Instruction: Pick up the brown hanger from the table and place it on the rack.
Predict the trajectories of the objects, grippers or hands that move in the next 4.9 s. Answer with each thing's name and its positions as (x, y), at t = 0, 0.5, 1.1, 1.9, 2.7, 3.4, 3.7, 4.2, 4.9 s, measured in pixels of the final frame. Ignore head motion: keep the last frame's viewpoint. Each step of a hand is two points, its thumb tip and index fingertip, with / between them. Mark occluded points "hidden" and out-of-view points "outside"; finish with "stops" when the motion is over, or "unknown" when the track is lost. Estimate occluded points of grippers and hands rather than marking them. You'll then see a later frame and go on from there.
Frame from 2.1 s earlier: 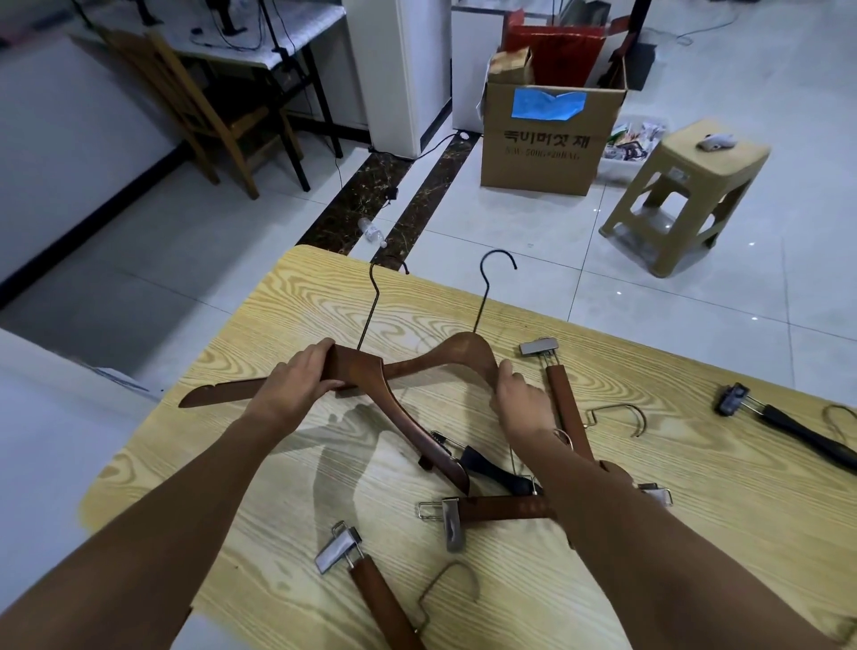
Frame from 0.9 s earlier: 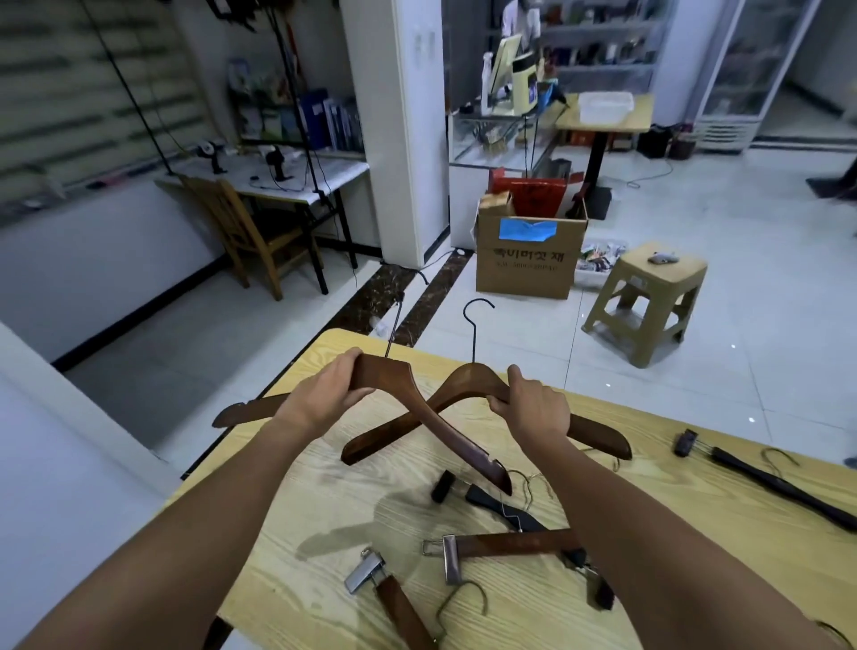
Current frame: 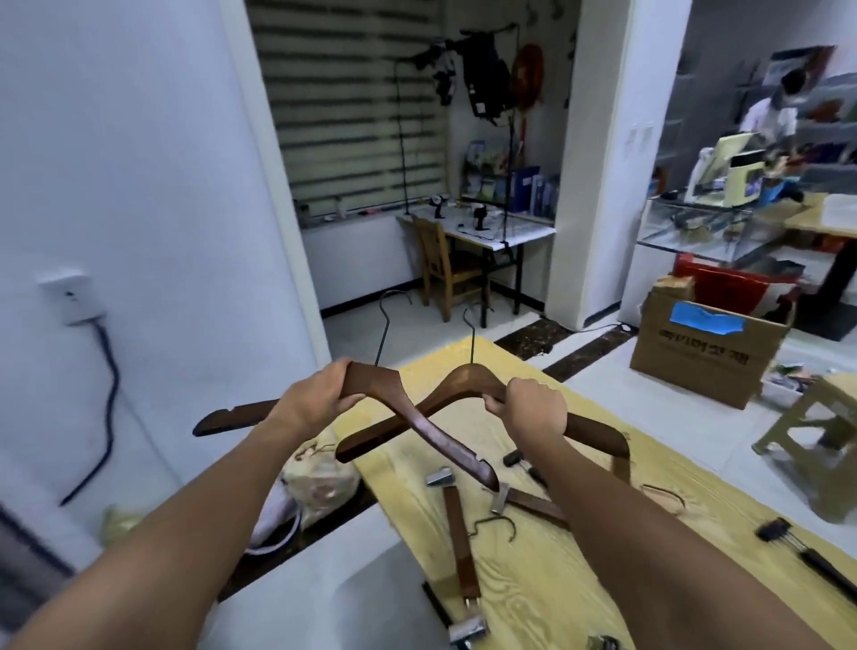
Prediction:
brown wooden hanger with notches: (375, 381) (147, 453) outside hidden hidden hidden hidden hidden hidden
brown wooden hanger with rounded shoulders: (470, 379) (272, 425) outside hidden hidden hidden hidden hidden hidden
left hand: (364, 389)/(351, 364) (122, 477)/(89, 445) outside unknown
right hand: (484, 394)/(514, 403) (304, 434)/(346, 429) outside unknown

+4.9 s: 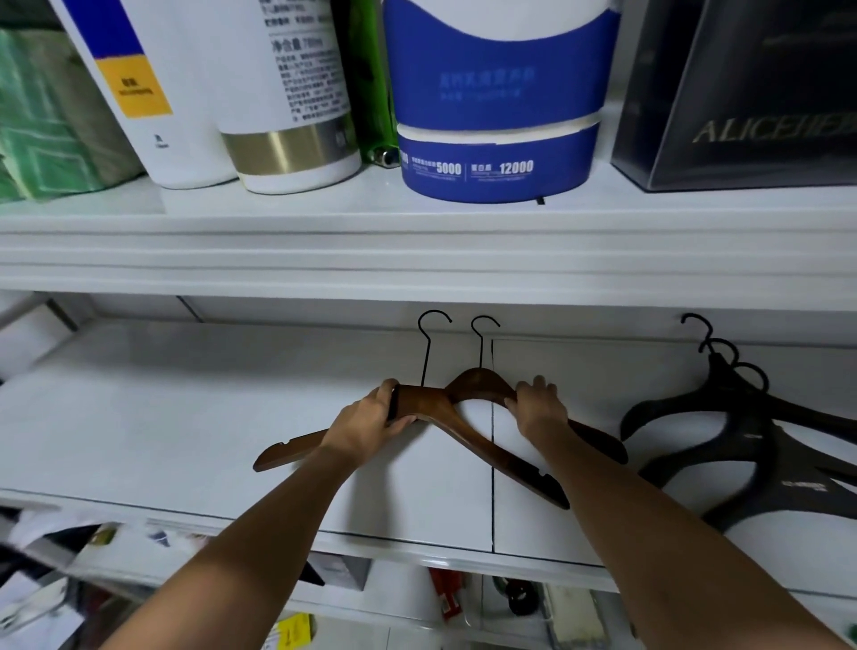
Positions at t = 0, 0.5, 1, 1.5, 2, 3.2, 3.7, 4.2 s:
brown wooden hanger with notches: (423, 402) (467, 410) (487, 419) (484, 411) (497, 422) hidden hidden hidden
left hand: (412, 413)/(393, 382) (459, 418)/(441, 392) (482, 423)/(463, 398) (478, 419)/(450, 381) (511, 388)/(502, 347) unknown
right hand: (509, 395)/(522, 390) (533, 400)/(537, 382) (514, 449)/(533, 408) (515, 436)/(534, 402) (566, 410)/(582, 376) unknown

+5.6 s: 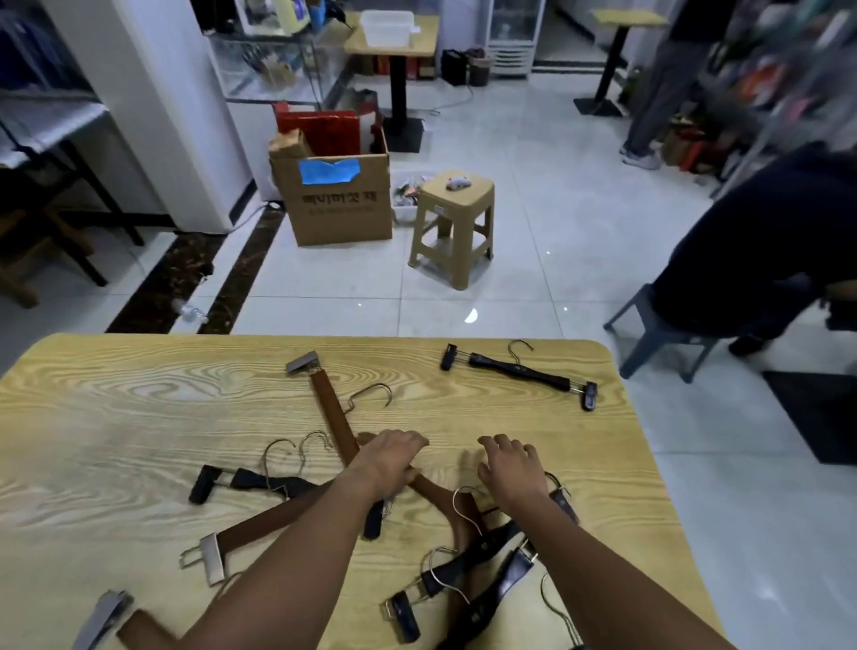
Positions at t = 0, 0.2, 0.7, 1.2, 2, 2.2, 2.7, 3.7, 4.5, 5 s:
brown wooden hanger with notches: (455, 504) (455, 504) (462, 491) (453, 435) (450, 442) (449, 441) (447, 435) (384, 394) (255, 414) (145, 476)
pair of black clip hangers: (493, 563) (493, 563) (493, 563) (480, 494) (484, 489) (488, 489) (521, 473) (536, 520) (506, 504) (506, 504)
left hand: (419, 463)/(427, 432) (433, 495)/(443, 460) (438, 487)/(446, 468) (424, 434)/(423, 421) (426, 449)/(421, 435) (426, 451)/(425, 437) (418, 445)/(413, 431) (337, 412)/(342, 390) (238, 430)/(224, 418) (148, 488)/(123, 468)
right hand: (482, 459)/(480, 434) (483, 460)/(479, 440) (489, 475)/(492, 472) (479, 463)/(486, 444) (471, 450)/(529, 444) (472, 451)/(517, 438) (504, 440)/(542, 420) (524, 482)/(549, 456) (442, 432)/(449, 408) (331, 465)/(331, 444)

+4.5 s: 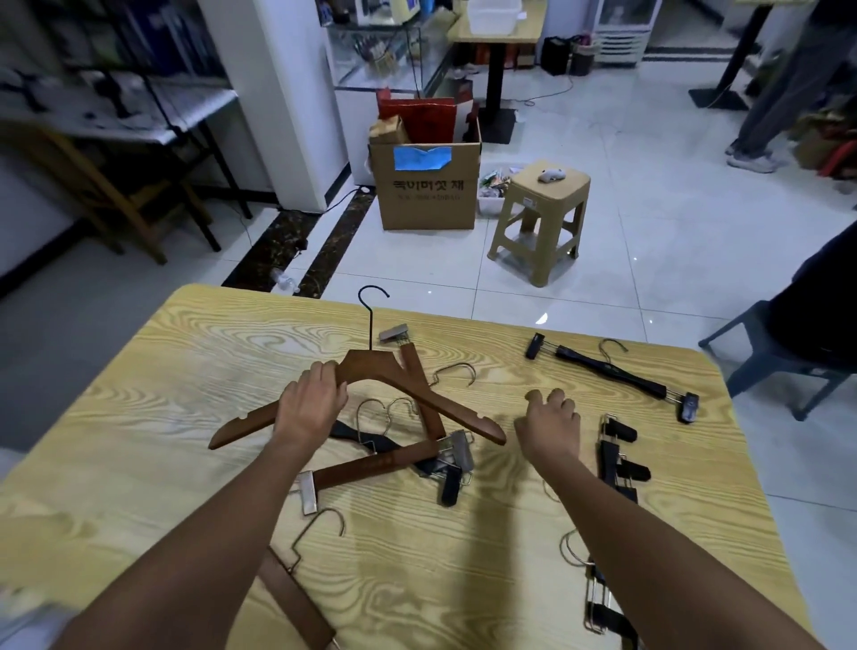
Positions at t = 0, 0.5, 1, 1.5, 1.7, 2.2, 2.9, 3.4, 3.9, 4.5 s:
brown wooden hanger with notches: (370, 366) (292, 403) (262, 449) (242, 456) (220, 449) (129, 496) hidden hidden hidden hidden
brown wooden hanger with metal clips: (378, 464) (378, 464) (367, 466) (376, 427) (374, 403) (338, 392) hidden hidden hidden hidden
left hand: (342, 382)/(331, 371) (267, 419)/(249, 399) (236, 479)/(219, 465) (220, 482)/(192, 475) (193, 481)/(165, 465) (86, 557)/(36, 547) unknown
right hand: (527, 417)/(535, 395) (417, 429)/(417, 411) (403, 462)/(392, 439) (404, 420)/(408, 402) (386, 394)/(402, 376) (324, 366)/(365, 352) unknown

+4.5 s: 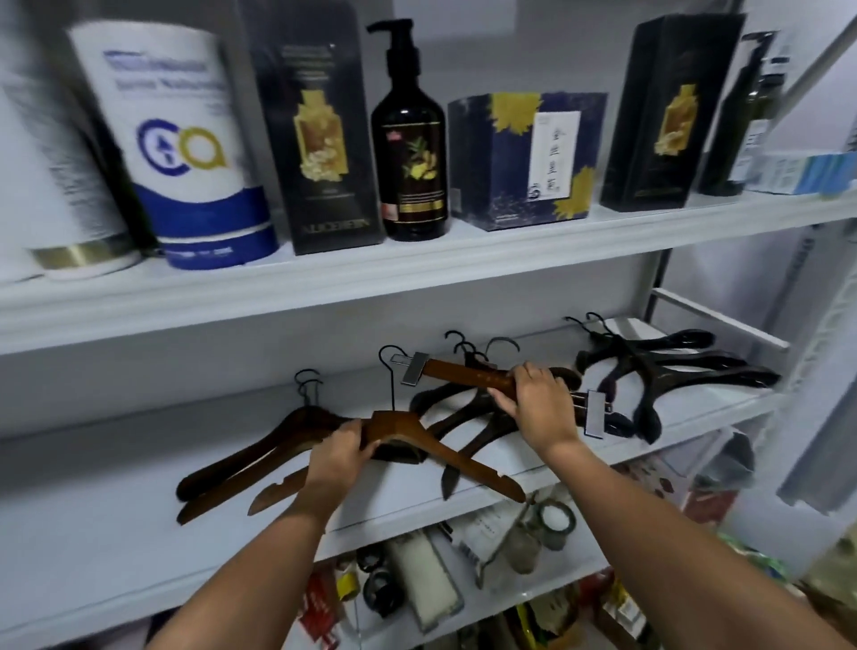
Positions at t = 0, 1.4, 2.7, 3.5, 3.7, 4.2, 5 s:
brown wooden hanger with notches: (394, 426) (304, 461) stops
brown wooden hanger with metal clips: (495, 382) (371, 415) (258, 413) (82, 477) (45, 495) (24, 507) (10, 508)
left hand: (379, 435)/(363, 430) (289, 471)/(280, 471) (137, 458)/(133, 420) (38, 451)/(37, 412) (22, 455)/(25, 417) outside (103, 419)/(116, 383)
right hand: (490, 386)/(515, 380) (374, 417)/(398, 410) (264, 414)/(294, 405) (97, 479)/(133, 457) (70, 495)/(105, 472) (57, 507)/(93, 482) (152, 419)/(175, 392)

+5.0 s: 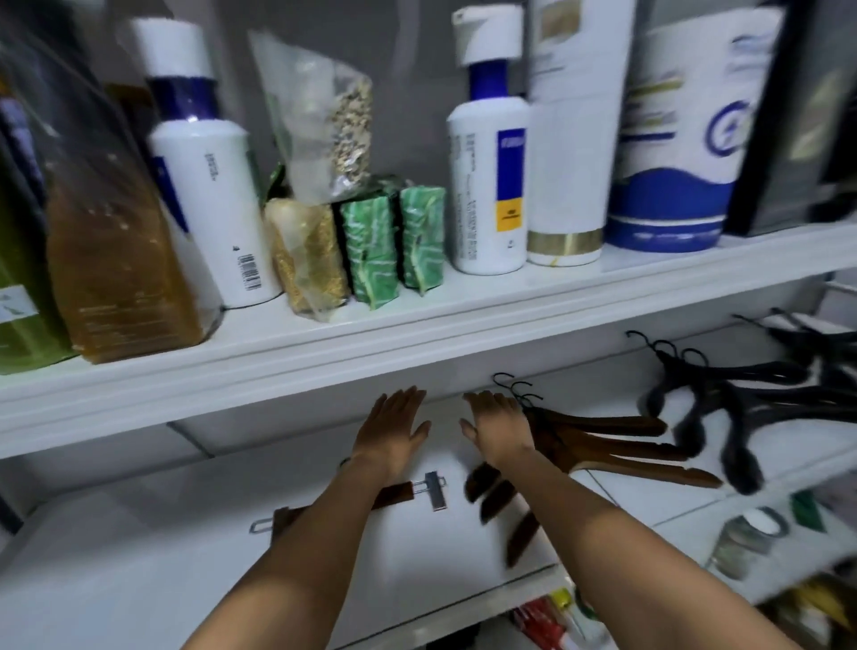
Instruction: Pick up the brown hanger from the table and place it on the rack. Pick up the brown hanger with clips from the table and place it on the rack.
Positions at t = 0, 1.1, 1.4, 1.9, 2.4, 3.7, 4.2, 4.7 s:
left hand: (427, 416)/(421, 382) outside outside outside unknown
right hand: (463, 416)/(467, 390) outside outside unknown

